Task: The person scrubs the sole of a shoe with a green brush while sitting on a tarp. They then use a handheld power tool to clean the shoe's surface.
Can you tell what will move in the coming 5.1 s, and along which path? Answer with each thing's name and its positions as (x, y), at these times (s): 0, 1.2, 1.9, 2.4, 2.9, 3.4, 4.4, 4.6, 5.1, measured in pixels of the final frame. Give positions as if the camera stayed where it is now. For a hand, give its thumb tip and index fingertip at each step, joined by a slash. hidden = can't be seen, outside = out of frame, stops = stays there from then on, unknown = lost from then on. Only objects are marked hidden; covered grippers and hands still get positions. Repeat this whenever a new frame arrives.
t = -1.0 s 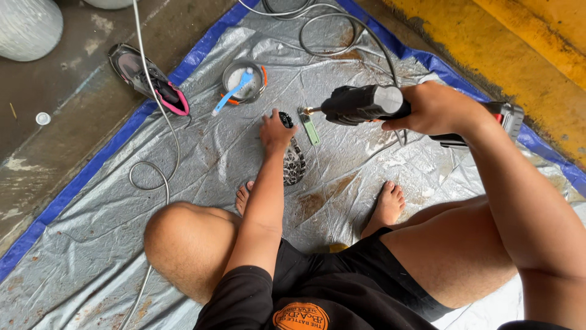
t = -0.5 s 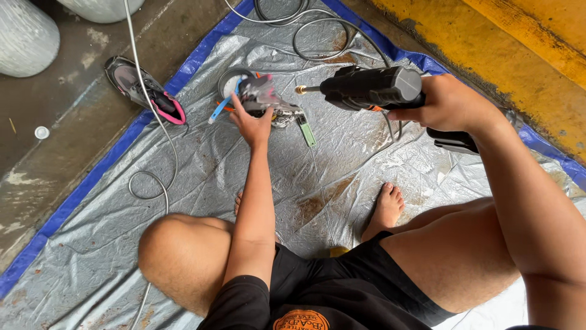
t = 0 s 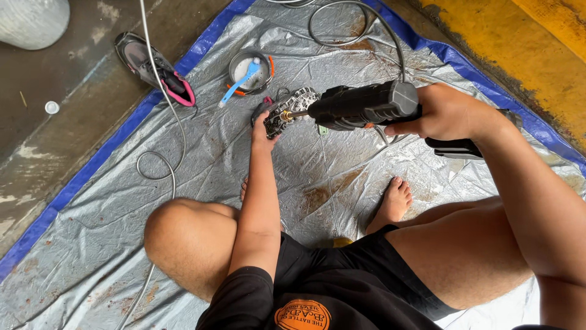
black cordless pressure washer gun: (389, 108) (389, 113) (355, 123) (348, 124) (348, 123) (354, 129) (376, 103) (375, 119) (363, 119)
left hand: (267, 111)/(267, 117) (274, 115)/(272, 125) (286, 120)/(258, 133) (291, 123)/(265, 133) (289, 124)/(266, 133) (286, 120)/(266, 132) (277, 118)/(261, 134) (282, 118)/(261, 129) (254, 109)/(252, 120)
right hand: (389, 135)/(399, 127) (378, 135)/(396, 123) (348, 143)/(359, 124) (344, 142)/(351, 123) (347, 143)/(351, 121) (348, 149)/(356, 131) (371, 125)/(384, 109) (371, 143)/(384, 125) (358, 143)/(373, 131)

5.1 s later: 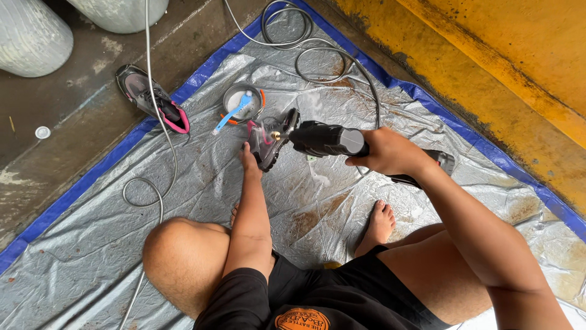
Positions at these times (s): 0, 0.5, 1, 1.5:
black cordless pressure washer gun: (350, 143) (361, 139) (375, 126) (376, 125)
left hand: (245, 137)/(243, 148) (260, 146)/(248, 146) (270, 143)/(257, 145) (248, 132)/(255, 138)
right hand: (347, 163)/(359, 153) (356, 162)/(370, 149) (366, 147)/(383, 137) (370, 147)/(385, 136)

